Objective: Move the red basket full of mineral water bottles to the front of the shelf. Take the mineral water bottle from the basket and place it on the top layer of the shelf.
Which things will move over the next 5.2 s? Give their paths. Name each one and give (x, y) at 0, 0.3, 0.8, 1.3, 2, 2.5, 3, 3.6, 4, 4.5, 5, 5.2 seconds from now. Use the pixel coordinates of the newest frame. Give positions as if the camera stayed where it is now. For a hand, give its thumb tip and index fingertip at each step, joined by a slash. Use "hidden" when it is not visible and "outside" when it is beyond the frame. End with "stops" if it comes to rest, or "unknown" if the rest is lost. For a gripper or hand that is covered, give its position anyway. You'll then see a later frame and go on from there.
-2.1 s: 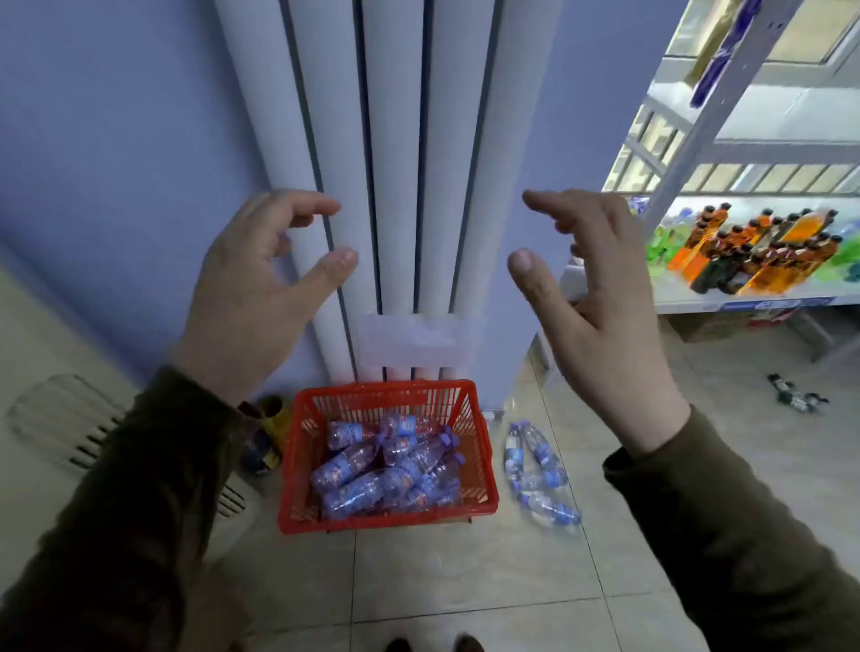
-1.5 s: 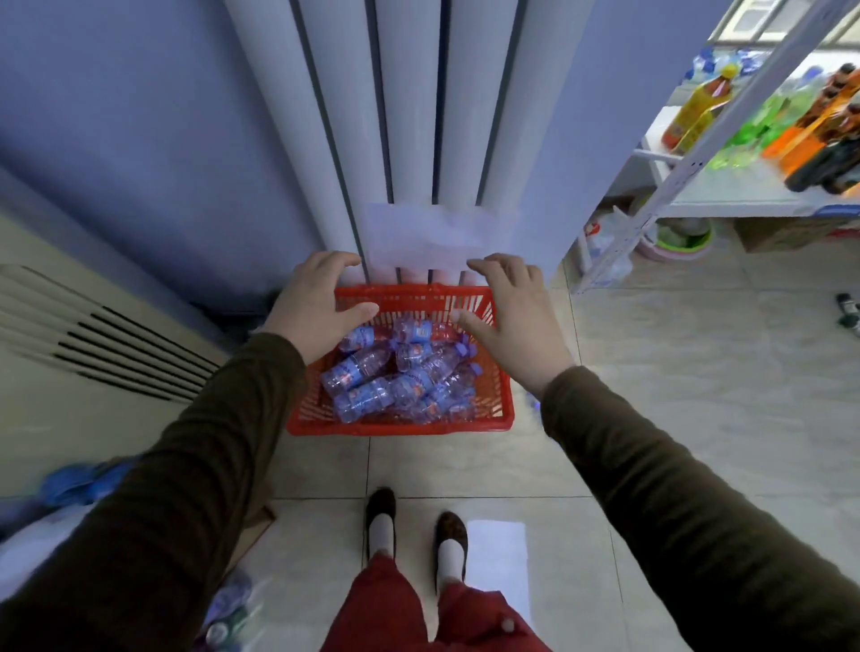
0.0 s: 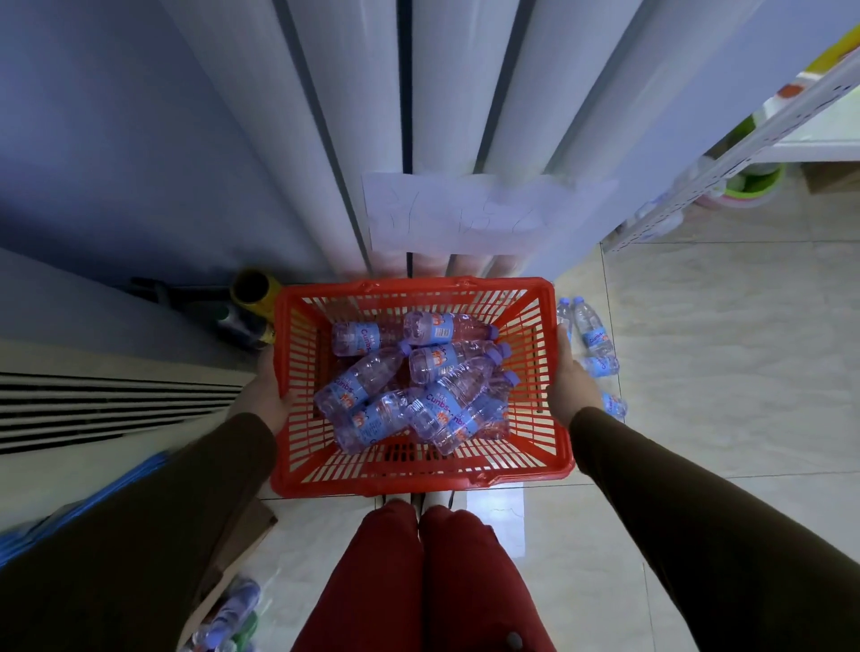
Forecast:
red plastic basket: (422, 386) (434, 384) (626, 432) outside outside (801, 278) (784, 278) (792, 278) stops
blue-capped water bottle: (360, 382) (360, 382) (360, 382) (360, 382) (360, 382) (360, 382) (360, 382) (360, 382) (719, 283) (774, 267) outside outside
blue-capped water bottle: (454, 393) (454, 393) (454, 393) (454, 393) (454, 393) (454, 393) (454, 393) (454, 393) (763, 290) (830, 265) outside outside
left hand: (313, 377)/(291, 354) (319, 367)/(299, 370) (477, 390)/(456, 371) (719, 374)/(699, 368) (784, 289)/(761, 280) (734, 280)/(716, 277) (722, 283)/(700, 280) (766, 283)/(746, 267) (717, 291)/(697, 282) (776, 282)/(746, 265) outside outside
right hand: (521, 373)/(559, 325) (549, 350)/(579, 332) (770, 423)/(790, 391) outside outside (842, 268)/(859, 244) (828, 270)/(843, 248) (772, 282)/(761, 290) (761, 274)/(761, 285) (819, 255)/(818, 255) outside outside

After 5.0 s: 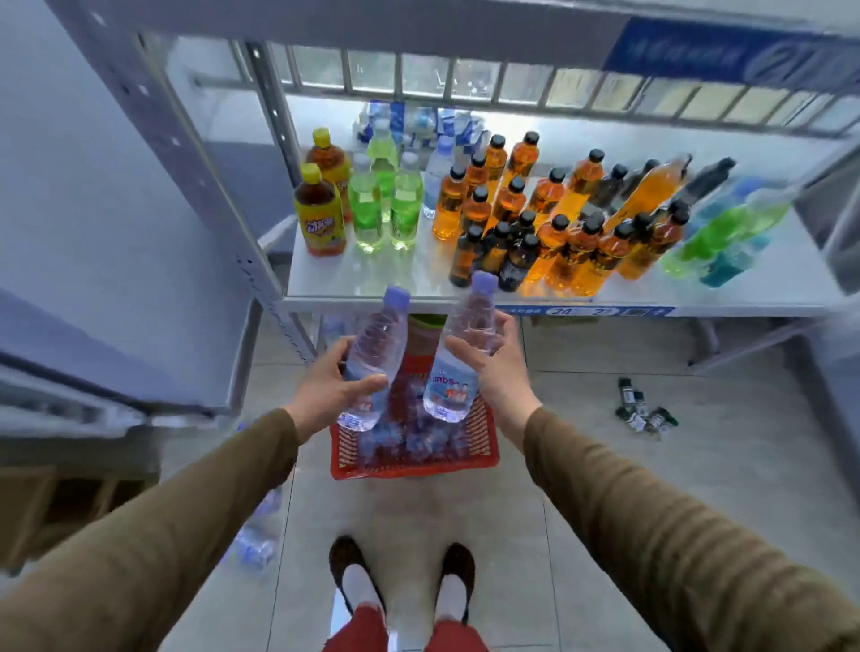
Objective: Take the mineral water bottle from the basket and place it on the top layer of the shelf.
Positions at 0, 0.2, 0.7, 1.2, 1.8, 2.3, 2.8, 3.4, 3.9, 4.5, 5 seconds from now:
blue-capped water bottle: (374, 360) (375, 298) outside outside outside outside outside outside outside stops
blue-capped water bottle: (461, 350) (519, 283) outside outside outside outside outside outside outside stops
left hand: (388, 381)/(374, 352) (394, 332)/(375, 287) (420, 84)/(338, 16) outside outside outside outside outside outside (324, 57)/outside (338, 339)/(337, 295)
right hand: (447, 344)/(478, 319) (487, 269)/(528, 231) outside outside outside outside outside outside outside (433, 32)/outside (424, 348)/(415, 303)

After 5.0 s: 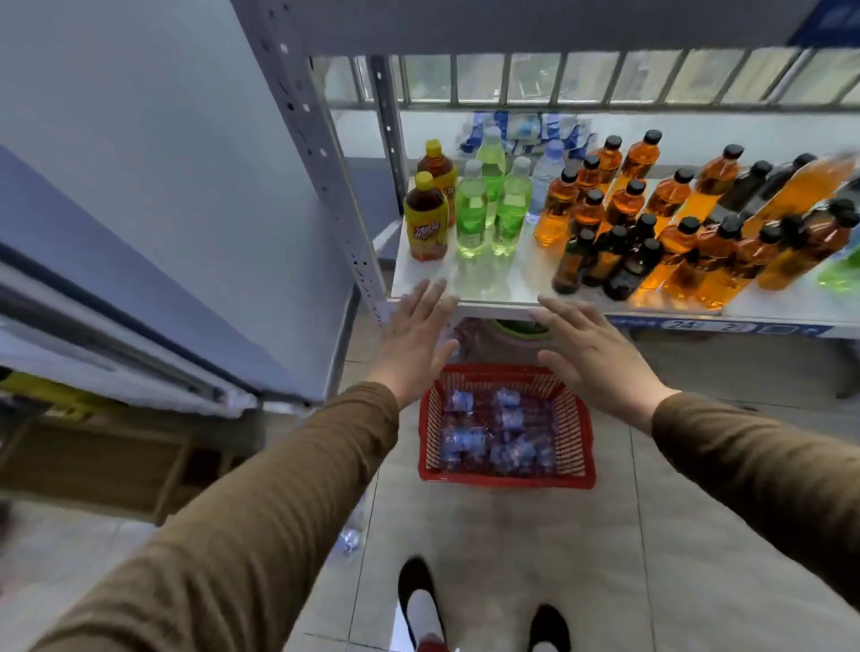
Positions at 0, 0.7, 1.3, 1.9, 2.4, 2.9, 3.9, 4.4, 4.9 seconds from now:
blue-capped water bottle: (466, 440) (466, 440) (475, 441) (476, 438) (482, 378) (541, 142) outside outside outside
blue-capped water bottle: (517, 452) (517, 452) (519, 452) (533, 442) (579, 365) (712, 95) outside outside outside
left hand: (452, 339)/(453, 296) (466, 430)/(463, 407) (473, 446)/(477, 422) (480, 449)/(478, 425) (492, 384)/(489, 366) (651, 127)/(587, 90) outside outside outside
right hand: (541, 354)/(532, 306) (540, 433)/(544, 428) (524, 436)/(525, 438) (536, 420)/(549, 422) (573, 344)/(594, 332) outside outside outside outside

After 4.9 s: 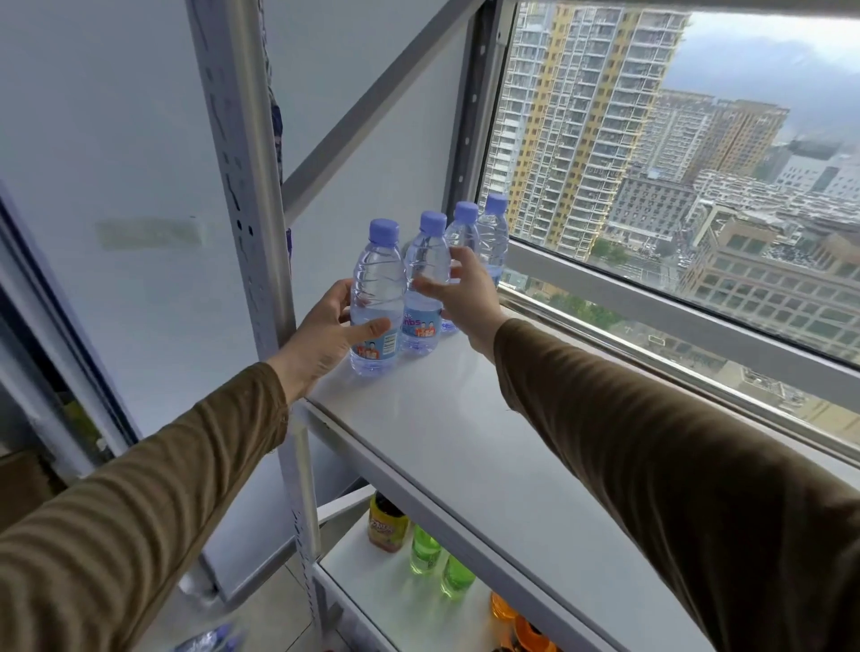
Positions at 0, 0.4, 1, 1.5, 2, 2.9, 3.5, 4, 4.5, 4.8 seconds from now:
left hand: (391, 321)/(377, 291) (385, 316)/(378, 278) (371, 372)/(337, 303) (319, 611)/(324, 527) outside/(288, 649) outside outside outside outside outside
right hand: (411, 279)/(441, 255) (408, 277)/(441, 254) (447, 354)/(476, 325) outside/(421, 620) outside outside outside outside outside outside

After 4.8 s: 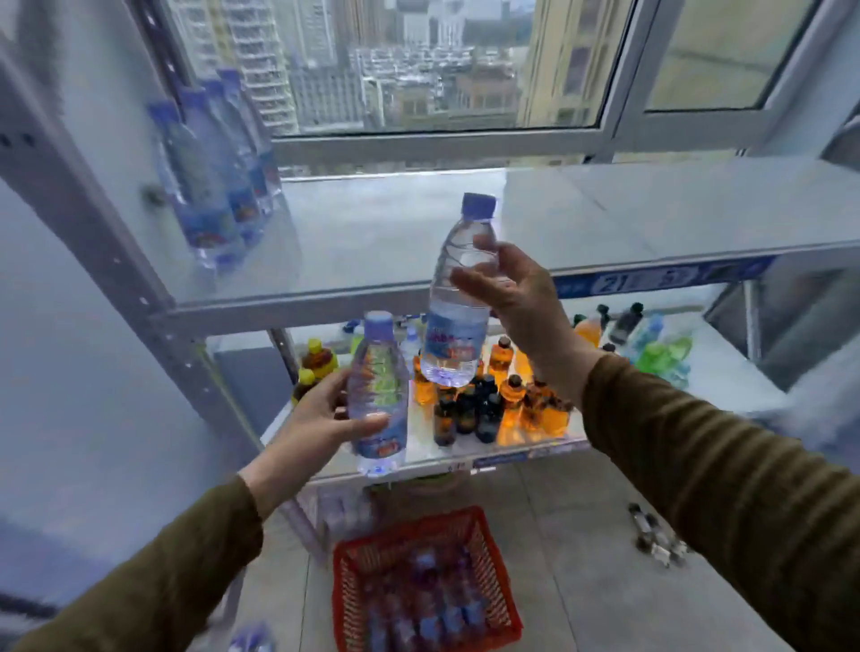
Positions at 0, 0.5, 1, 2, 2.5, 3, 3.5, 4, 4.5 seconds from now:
blue-capped water bottle: (378, 394) (313, 189) (292, 154) (288, 148) (289, 147) (292, 147) (285, 133) stops
blue-capped water bottle: (461, 292) (364, 126) (322, 113) (302, 126) (309, 121) (315, 121) (301, 102) stops
left hand: (390, 421)/(380, 378) (328, 221)/(310, 191) (304, 171)/(275, 152) (302, 154)/(264, 134) (299, 157)/(269, 142) (302, 157)/(270, 142) (308, 170)/(274, 147) (314, 248)/(298, 215) (338, 462)/(338, 422)
right hand: (451, 274)/(468, 250) (344, 108)/(360, 98) (301, 109)/(313, 95) (282, 126)/(282, 110) (281, 120)/(288, 103) (289, 116)/(295, 94) (332, 127)/(339, 110) (347, 231)/(353, 206) (407, 454)/(398, 423)

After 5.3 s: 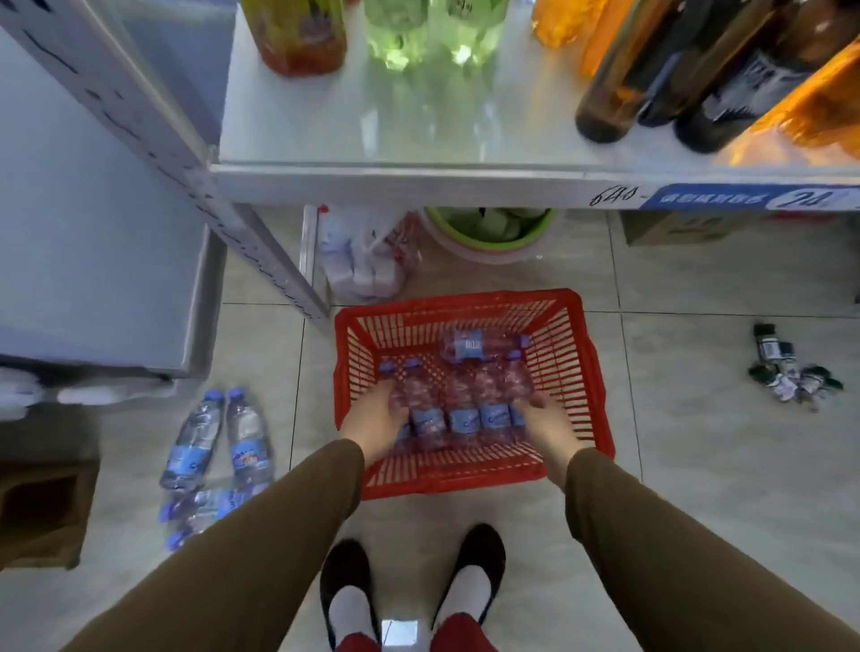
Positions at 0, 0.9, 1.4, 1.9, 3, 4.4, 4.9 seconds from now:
blue-capped water bottle: (425, 407) (436, 408) (423, 397) (453, 242) hidden hidden hidden
blue-capped water bottle: (481, 345) (481, 345) (512, 336) hidden hidden hidden hidden
left hand: (412, 404)/(408, 389) (458, 396)/(429, 372) (430, 401)/(423, 374) (563, 239)/(457, 99) unknown
right hand: (512, 401)/(508, 396) (501, 327)/(495, 339) (533, 328)/(547, 329) unknown

